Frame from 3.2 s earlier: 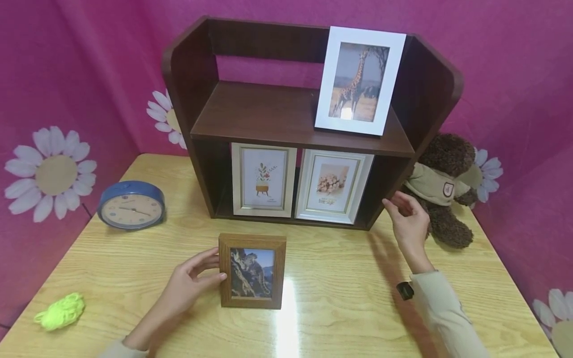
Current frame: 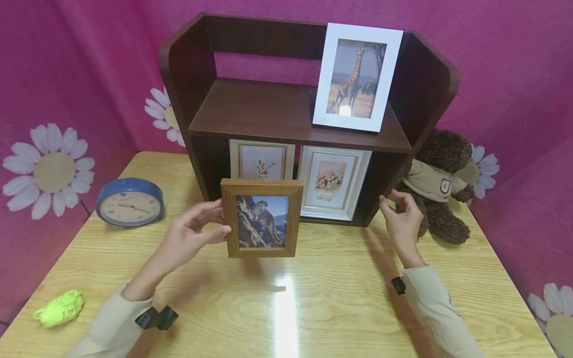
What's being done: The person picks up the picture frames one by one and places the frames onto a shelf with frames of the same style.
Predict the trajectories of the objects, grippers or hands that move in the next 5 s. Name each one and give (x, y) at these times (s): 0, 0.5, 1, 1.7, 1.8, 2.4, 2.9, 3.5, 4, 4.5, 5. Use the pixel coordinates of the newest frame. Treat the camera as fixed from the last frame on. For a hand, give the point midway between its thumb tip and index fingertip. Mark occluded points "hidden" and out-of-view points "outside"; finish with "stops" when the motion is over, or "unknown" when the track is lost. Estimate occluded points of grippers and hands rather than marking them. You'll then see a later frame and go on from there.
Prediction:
brown wooden frame with leopard photo: (262, 219) (250, 185) (253, 149) (253, 105) (253, 99) (253, 83) (261, 78) stops
left hand: (236, 215) (222, 184) (222, 149) (217, 100) (217, 95) (217, 81) (228, 74) (227, 70) (225, 70) (226, 70) (222, 81)

